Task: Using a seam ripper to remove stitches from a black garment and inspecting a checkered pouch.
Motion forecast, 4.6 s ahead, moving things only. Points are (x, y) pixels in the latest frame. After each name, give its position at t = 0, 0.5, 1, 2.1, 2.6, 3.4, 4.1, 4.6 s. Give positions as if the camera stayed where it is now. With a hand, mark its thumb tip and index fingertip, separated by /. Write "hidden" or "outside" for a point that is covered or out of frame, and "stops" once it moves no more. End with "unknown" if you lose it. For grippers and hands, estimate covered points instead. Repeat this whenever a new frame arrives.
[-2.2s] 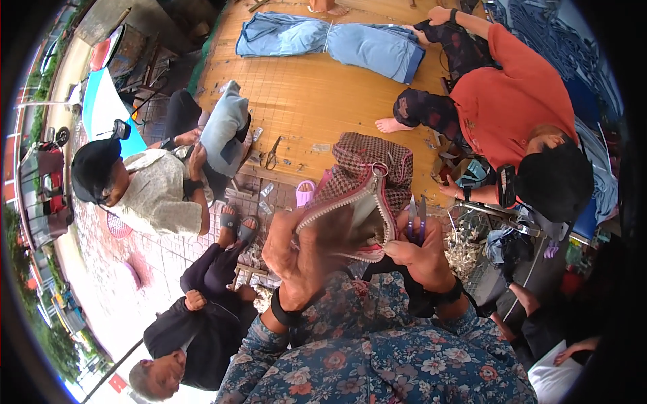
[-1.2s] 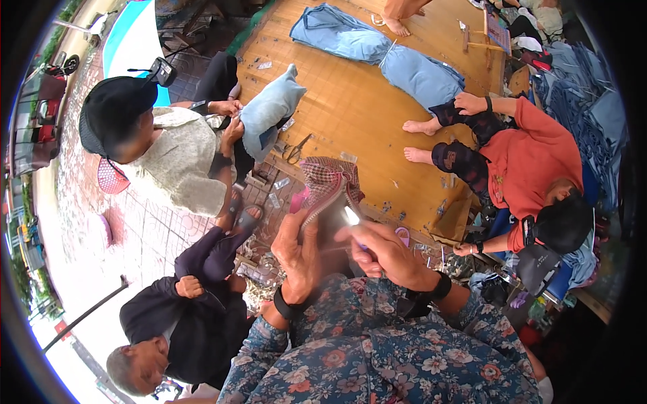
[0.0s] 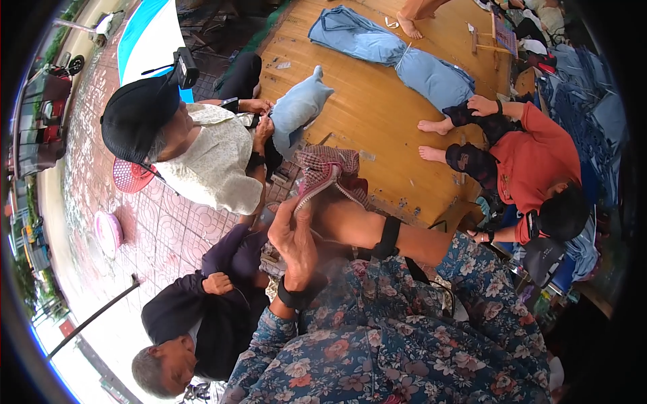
checkered zip pouch with pink trim: (329, 180) (368, 186) (344, 180) (361, 200) (357, 224) (359, 212) (357, 218) (364, 202)
left hand: (306, 201)/(303, 199) (348, 225)/(344, 220) (336, 221)/(334, 215) (329, 213)/(334, 203) (342, 237)/(342, 229) (333, 222)/(330, 217) (344, 232)/(337, 226) (342, 220)/(336, 213)
right hand: (314, 224)/(312, 213) (363, 227)/(355, 221) (321, 207)/(310, 179) (316, 221)/(318, 205) (317, 235)/(311, 214) (318, 230)/(316, 223) (312, 207)/(318, 185) (315, 204)/(319, 186)

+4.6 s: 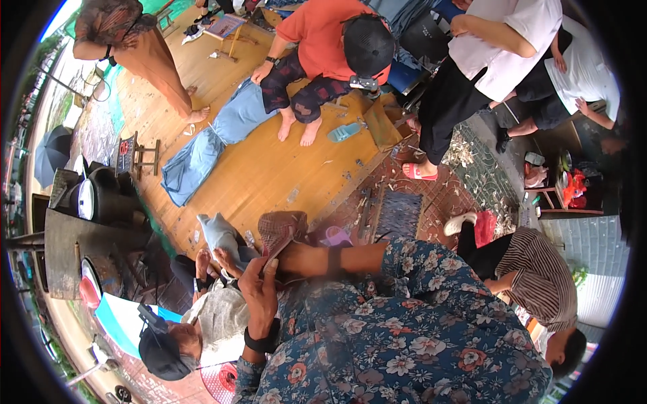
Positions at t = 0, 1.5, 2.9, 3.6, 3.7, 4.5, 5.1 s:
checkered zip pouch with pink trim: (283, 234) (275, 229) (306, 202) (323, 196) (324, 195) (347, 188) (332, 201)
purple thread snips: hidden (262, 234) hidden (336, 224) (336, 223) (354, 220) (314, 203)
left hand: (274, 263)/(272, 264) (267, 235)/(278, 234) (309, 197)/(310, 197) (339, 219)/(334, 226) (338, 218)/(332, 225) (357, 216)/(353, 221) (317, 201)/(315, 211)
right hand: (278, 271)/(266, 262) (295, 250)/(288, 246) unknown

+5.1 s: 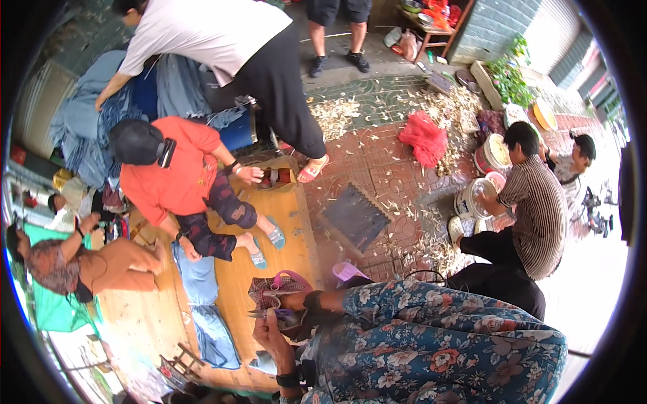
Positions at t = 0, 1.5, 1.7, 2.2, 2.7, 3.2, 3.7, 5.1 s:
checkered zip pouch with pink trim: (277, 299) (274, 323) (267, 311) (291, 309) (284, 282) (291, 304) (279, 309) (277, 351)
left hand: (268, 311)/(276, 315) (267, 332)/(262, 324) (277, 321)/(272, 314) (284, 331)/(270, 315) (275, 307)/(266, 299) (288, 320)/(280, 314) (261, 328)/(250, 327) (296, 344)/(291, 343)

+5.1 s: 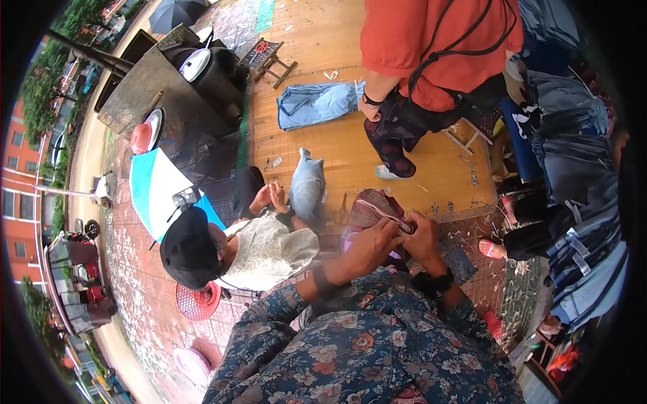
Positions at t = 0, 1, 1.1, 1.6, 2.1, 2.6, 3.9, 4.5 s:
checkered zip pouch with pink trim: (376, 212) (386, 211) (391, 212) (408, 212) (425, 198) (411, 215) (431, 219) (501, 310)
folding stool with dark blue woven seat: (458, 264) (458, 264) (458, 264) (458, 264) (458, 264) (458, 264) (436, 258) (435, 245)
left hand: (396, 241)/(396, 235) (380, 217)/(379, 217) (379, 213)/(379, 214) (364, 197)/(361, 195) (415, 212)/(422, 192) (410, 200)/(401, 201) (433, 207)/(429, 192) (550, 290)/(553, 302)
right hand: (398, 228)/(405, 224) (395, 224)/(400, 221) (399, 224)/(405, 219) (429, 223)/(435, 219) (432, 209)/(439, 206) (436, 254)/(442, 249) (437, 281)/(437, 289) (429, 262)/(426, 265)

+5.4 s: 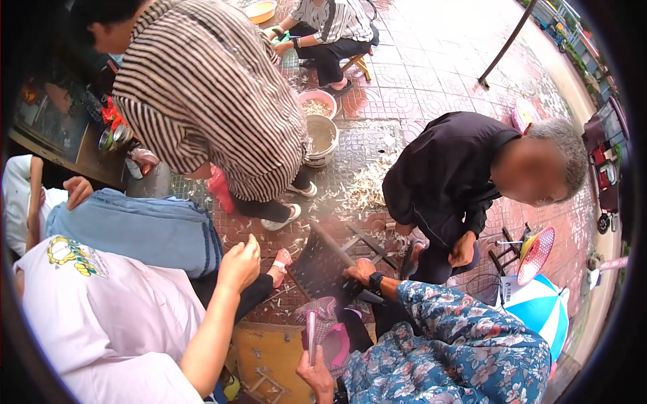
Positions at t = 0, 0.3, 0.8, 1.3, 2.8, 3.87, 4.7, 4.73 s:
checkered zip pouch with pink trim: (321, 331) (347, 280) (327, 205) (339, 120) (414, 23) (424, 31) stops
folding stool with dark blue woven seat: (323, 268) (340, 223) (340, 168) (361, 102) (448, 50) (430, 25) stops
left hand: (316, 348)/(318, 352) (341, 298)/(337, 308) (323, 213)/(319, 225) (335, 113)/(329, 124) (415, 12)/(412, 14) (421, 19)/(422, 22) stops
right hand: (346, 272)/(353, 273) (357, 237)/(359, 242) (354, 188)/(356, 191) (369, 127)/(371, 132) (451, 72)/(452, 75) (430, 41)/(422, 42) (441, 41)/(433, 45) (441, 40)/(433, 44)

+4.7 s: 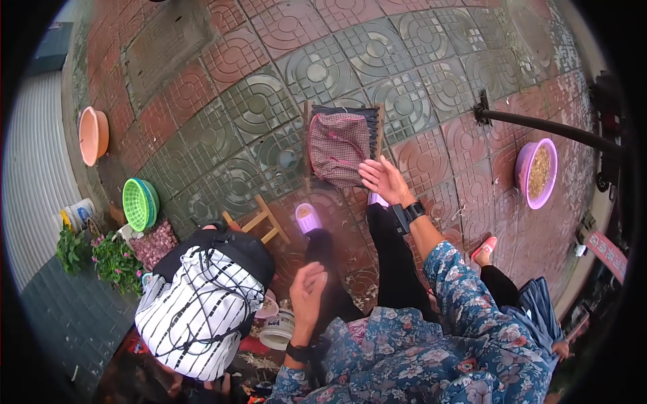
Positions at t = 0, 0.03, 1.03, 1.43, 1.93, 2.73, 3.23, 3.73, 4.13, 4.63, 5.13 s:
left hand: (324, 277)/(317, 264) (324, 275)/(318, 263) (350, 374)/(353, 366) outside/(350, 402) (351, 392)/(351, 389) outside/(293, 402) outside outside outside outside outside
right hand: (383, 155)/(364, 161) (382, 158)/(364, 163) (308, 241)/(313, 233) (299, 296)/(300, 291) (313, 310)/(313, 304) (283, 342)/(282, 341) (292, 346)/(290, 348) (283, 346)/(283, 342) (275, 356)/(276, 351) (238, 381)/(239, 379) (234, 352)/(236, 347)

